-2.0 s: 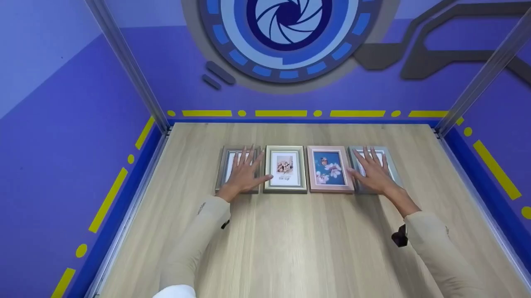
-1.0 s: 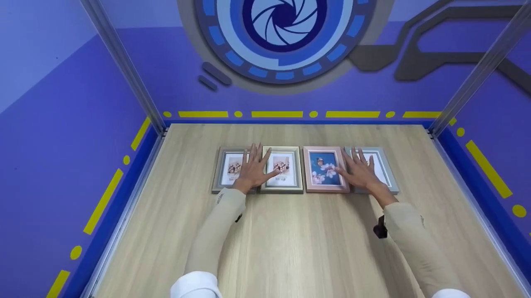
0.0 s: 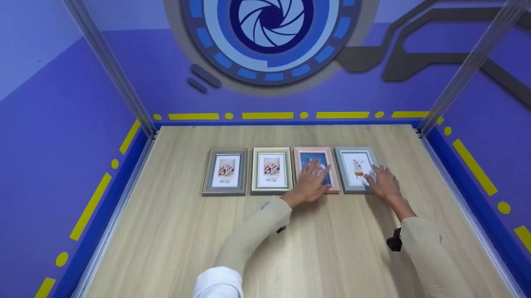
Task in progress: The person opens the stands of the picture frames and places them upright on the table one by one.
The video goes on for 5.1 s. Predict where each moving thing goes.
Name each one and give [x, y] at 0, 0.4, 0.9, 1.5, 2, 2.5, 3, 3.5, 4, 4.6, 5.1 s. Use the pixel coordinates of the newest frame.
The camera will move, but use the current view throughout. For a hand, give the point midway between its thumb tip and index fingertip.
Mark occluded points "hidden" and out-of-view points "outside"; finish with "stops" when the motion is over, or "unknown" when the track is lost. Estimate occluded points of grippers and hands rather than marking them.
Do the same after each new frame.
light blue picture frame: [358, 170] [358, 169] [359, 169] [360, 169] [364, 173] [370, 171] [349, 164] [322, 162] [297, 168] [292, 165] [297, 161]
left hand: [332, 177] [358, 185] [360, 190] [361, 191] [362, 191] [358, 190] [345, 181] [311, 178] [290, 185] [287, 177] [298, 177]
right hand: [372, 174] [376, 178] [379, 181] [384, 184] [389, 185] [395, 184] [377, 175] [347, 170] [321, 174] [307, 175] [302, 177]

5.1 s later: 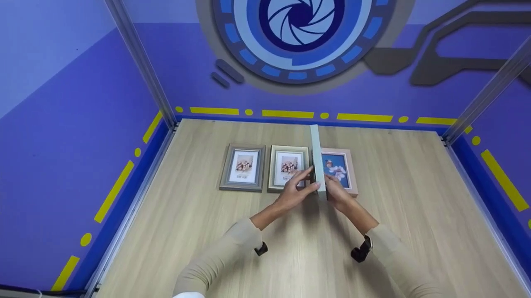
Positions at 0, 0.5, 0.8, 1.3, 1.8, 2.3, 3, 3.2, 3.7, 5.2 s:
light blue picture frame: [318, 161] [321, 162] [324, 162] [325, 163] [323, 163] [324, 162] [326, 164] [323, 167] [327, 168] [372, 164]
left hand: [318, 177] [321, 178] [323, 180] [322, 182] [318, 182] [311, 179] [307, 176] [309, 174] [313, 177] [347, 173]

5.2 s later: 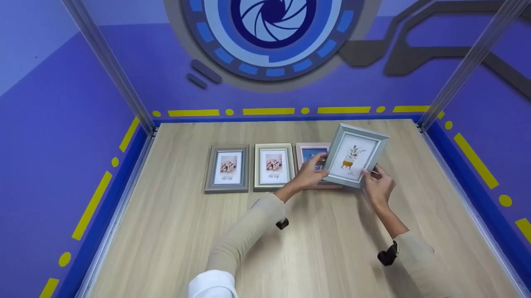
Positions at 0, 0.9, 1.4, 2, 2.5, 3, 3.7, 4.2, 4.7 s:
light blue picture frame: [353, 156] [375, 155] [377, 159] stops
left hand: [330, 166] [354, 161] [357, 168] [360, 172] [341, 178] [312, 181] [317, 185] [315, 184] [312, 182]
right hand: [370, 169] [392, 169] [394, 173] [396, 176] [402, 183] [350, 183] [328, 164] stops

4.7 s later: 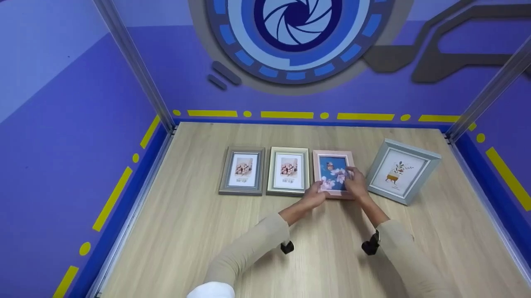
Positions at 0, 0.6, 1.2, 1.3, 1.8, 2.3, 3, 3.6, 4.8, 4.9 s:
pink picture frame: [334, 173] [333, 174] [330, 170] [327, 171] [319, 178] [312, 181] [319, 181] [320, 181] stops
left hand: [328, 190] [320, 191] [313, 190] [312, 191] [300, 197] [296, 200] [313, 199] [318, 199] [315, 201] [314, 202]
right hand: [349, 175] [355, 174] [358, 170] [357, 171] [343, 177] [331, 184] [328, 186] [323, 187] stops

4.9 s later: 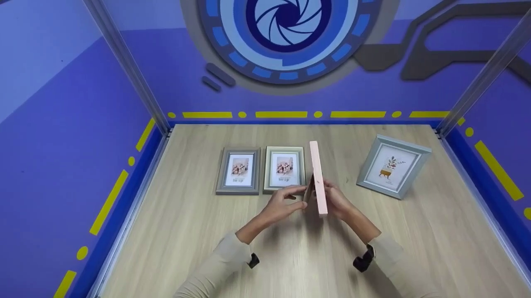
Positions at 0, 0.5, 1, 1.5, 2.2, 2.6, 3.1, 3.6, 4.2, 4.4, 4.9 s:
pink picture frame: [319, 178] [326, 180] [324, 180] [319, 182] [322, 177] [324, 169] [332, 160] [336, 155] stops
left hand: [310, 198] [305, 195] [306, 193] [311, 190] [305, 186] [306, 178] [311, 168] [314, 161] [318, 162] [318, 165] [319, 167]
right hand: [319, 187] [323, 189] [324, 189] [328, 186] [340, 177] [346, 169] [352, 164] [354, 161] [355, 163] stops

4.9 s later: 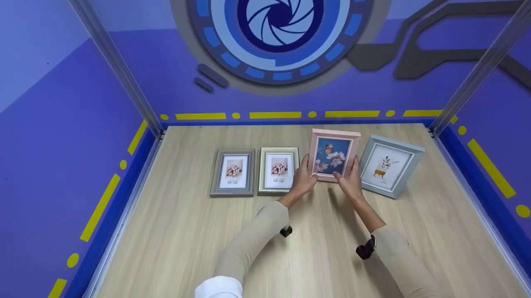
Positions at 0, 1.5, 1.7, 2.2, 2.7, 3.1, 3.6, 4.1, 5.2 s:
pale gold picture frame: [279, 171] [280, 171] [280, 170] [280, 170] [281, 177] [282, 180] [283, 178] [285, 178] [292, 179]
left hand: [314, 167] [267, 184] [268, 187] [272, 189] [273, 190] [269, 195] [268, 194] [268, 196] [275, 191]
right hand: [349, 167] [298, 184] [295, 184] [294, 183] [296, 186] [299, 185] [304, 180] [308, 178] [313, 182]

